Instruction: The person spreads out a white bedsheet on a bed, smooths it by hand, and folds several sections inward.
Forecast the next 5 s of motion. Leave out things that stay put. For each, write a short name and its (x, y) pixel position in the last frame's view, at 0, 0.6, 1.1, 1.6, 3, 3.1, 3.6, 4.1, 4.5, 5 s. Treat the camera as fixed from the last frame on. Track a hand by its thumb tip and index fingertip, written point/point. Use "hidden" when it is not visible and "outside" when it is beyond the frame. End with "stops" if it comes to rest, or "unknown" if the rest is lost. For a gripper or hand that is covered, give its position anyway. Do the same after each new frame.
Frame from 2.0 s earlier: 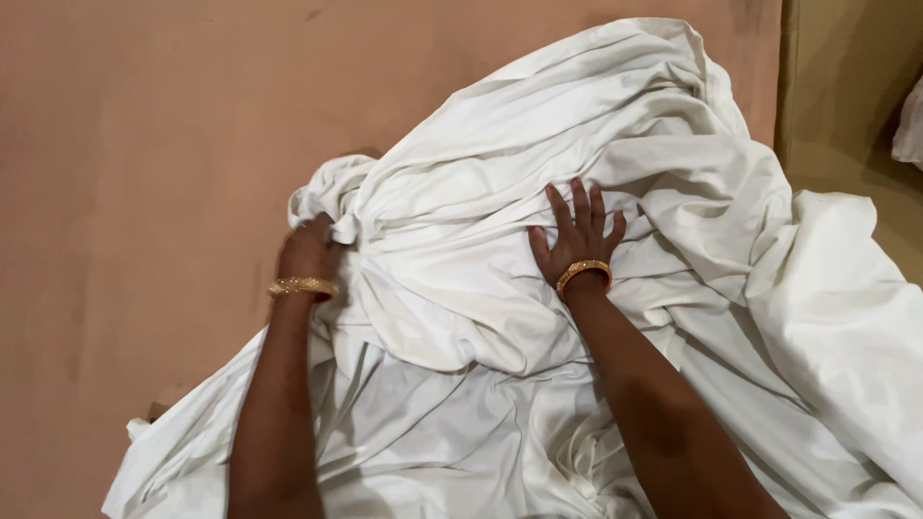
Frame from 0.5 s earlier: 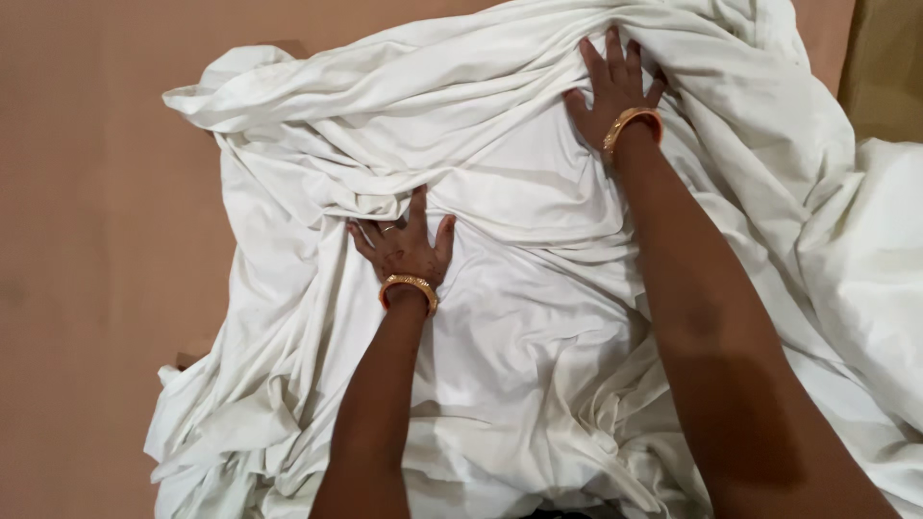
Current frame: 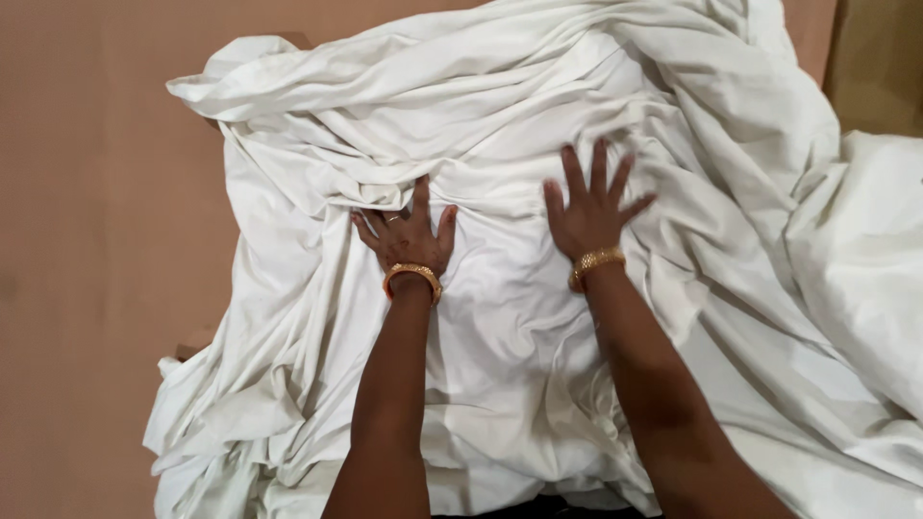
white bedsheet: (519, 259) (512, 260) (519, 276) (524, 278) (497, 266) (494, 263) (498, 266) (490, 264) (489, 264) (488, 256)
left hand: (455, 211)/(420, 175) (452, 216)/(419, 183) (452, 216)/(418, 181) (448, 324)/(416, 286) (402, 236)/(371, 201) stops
right hand: (549, 189)/(569, 153) (541, 251)/(568, 202) (563, 229)/(598, 199) (570, 225)/(605, 194) (561, 215)/(595, 174) (567, 267)/(604, 233) (620, 215)/(662, 184) (543, 238)/(586, 202) (518, 197)/(559, 165) (518, 193)/(558, 160)

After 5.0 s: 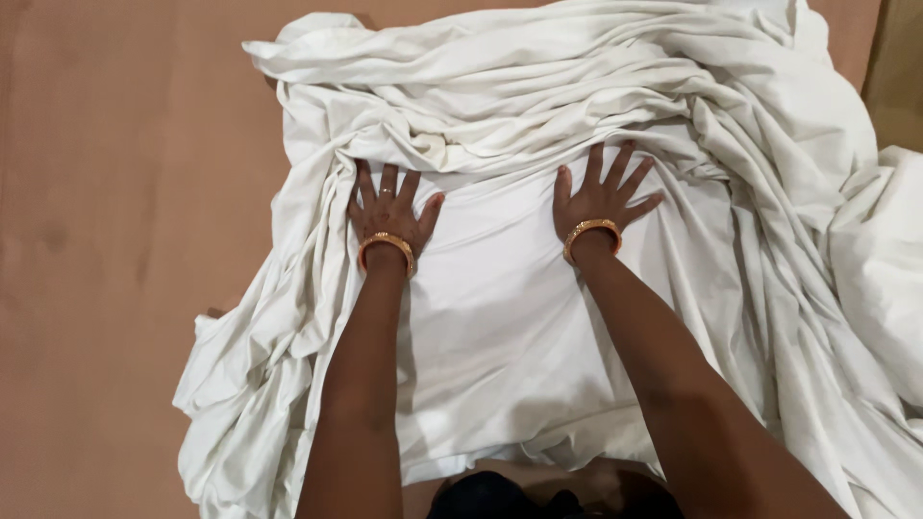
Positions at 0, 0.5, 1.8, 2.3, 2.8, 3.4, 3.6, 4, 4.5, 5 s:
white bedsheet: (526, 231) (522, 227) (529, 217) (550, 199) (550, 154) (529, 119) (521, 90) (520, 86) (511, 108) (494, 64)
left hand: (439, 198)/(413, 168) (360, 188)/(329, 161) (422, 175)/(386, 163) (423, 191)/(389, 176) (425, 203)/(396, 185) (413, 184)/(384, 175) (327, 70)/(302, 64) (357, 51)/(325, 40) unknown
right hand: (560, 170)/(601, 142) (560, 172)/(600, 139) (580, 180)/(610, 151) (588, 40)/(598, 17) (565, 0)/outside (537, 24)/outside (538, 36)/outside (544, 46)/(572, 2) (543, 30)/outside (543, 30)/(574, 1)

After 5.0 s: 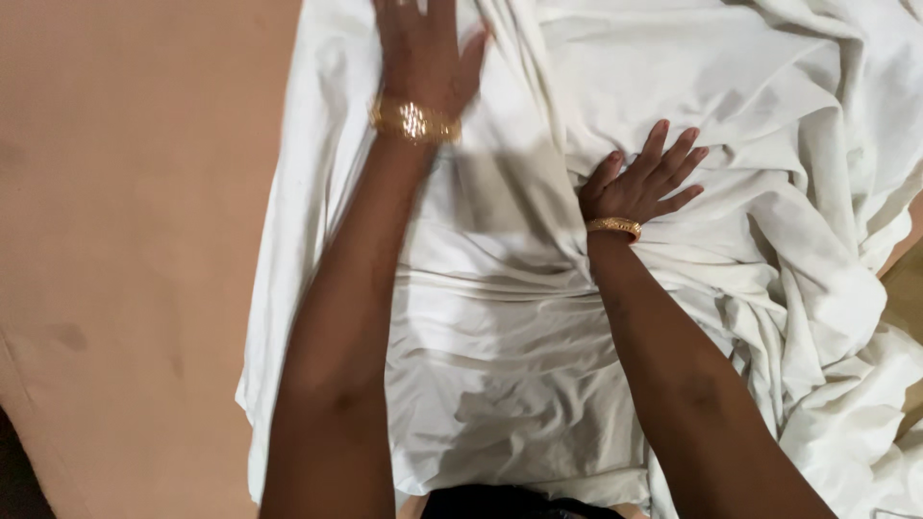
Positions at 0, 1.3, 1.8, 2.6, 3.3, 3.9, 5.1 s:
white bedsheet: (562, 245) (555, 216) (577, 188) (588, 197) (545, 234) (497, 252) (489, 310)
left hand: (492, 37)/outside (382, 183)/(327, 149) (373, 194)/(321, 162) (360, 183)/(307, 157) (356, 179)/(299, 153) (365, 173)/(310, 146) (374, 162)/(322, 133)
right hand: (622, 149)/(668, 120) (624, 155)/(672, 125) (621, 162)/(666, 132) (613, 162)/(657, 130) (609, 155)/(653, 123) (585, 172)/(605, 169) (507, 365)/(531, 395)

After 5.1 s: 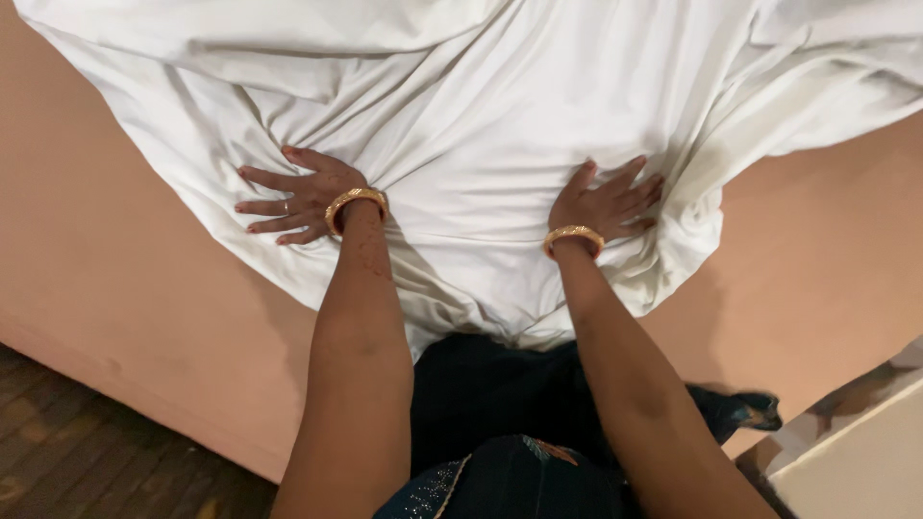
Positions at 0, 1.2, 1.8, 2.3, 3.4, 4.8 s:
white bedsheet: (498, 137) (506, 118) (487, 123) (487, 125) (530, 73) outside
left hand: (287, 147)/(239, 170) (357, 155)/(324, 125) (358, 158)/(326, 127) (359, 157)/(328, 128) (496, 128)/(490, 117) (477, 140)/(471, 124)
right hand: (591, 163)/(649, 158) (585, 169)/(639, 157) (530, 160)/(570, 139) (585, 219)/(594, 217) (557, 136)/(572, 124) outside

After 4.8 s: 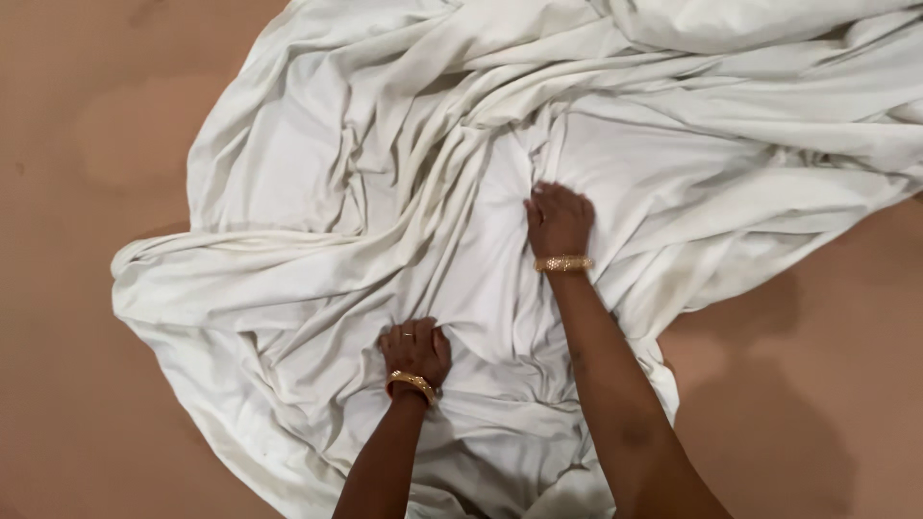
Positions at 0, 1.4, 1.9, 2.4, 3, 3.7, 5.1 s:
white bedsheet: (476, 216) (518, 230) (520, 240) (511, 239) (557, 262) (562, 259) (492, 138)
left hand: (438, 331)/(432, 318) (439, 326)/(431, 316) (448, 334)/(439, 323) (645, 347)/(632, 311) (482, 278)/(480, 277) (287, 257)/(272, 259) (443, 207)/(400, 144)
right hand: (528, 204)/(535, 194) (610, 315)/(649, 294) (610, 318)/(650, 298) (763, 317)/(767, 320) (891, 451)/(911, 464) (666, 254)/(681, 233) outside

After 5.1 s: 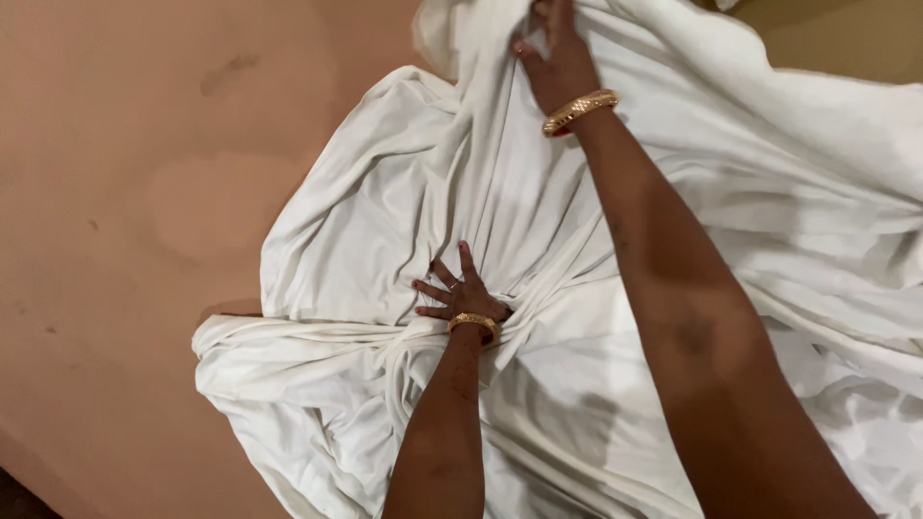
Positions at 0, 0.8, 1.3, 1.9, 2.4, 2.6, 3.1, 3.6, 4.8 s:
white bedsheet: (555, 274) (521, 270) (495, 264) (472, 257) (474, 245) (472, 241) (458, 212) (419, 146) (410, 174)
left hand: (495, 313)/(460, 242) (490, 270)/(427, 227) (295, 171)/(251, 164) (307, 211)/(276, 204) (291, 201)/(262, 203) (294, 203)/(264, 205) (298, 208)/(269, 211) (300, 210)/(272, 214) (308, 211)/(276, 213)
right hand: (524, 53)/outside (516, 174)/(525, 155) (507, 182)/(519, 148) (504, 182)/(521, 149) (506, 181)/(522, 149) (509, 184)/(523, 151) (460, 89)/(477, 54) outside (382, 57)/(412, 17)

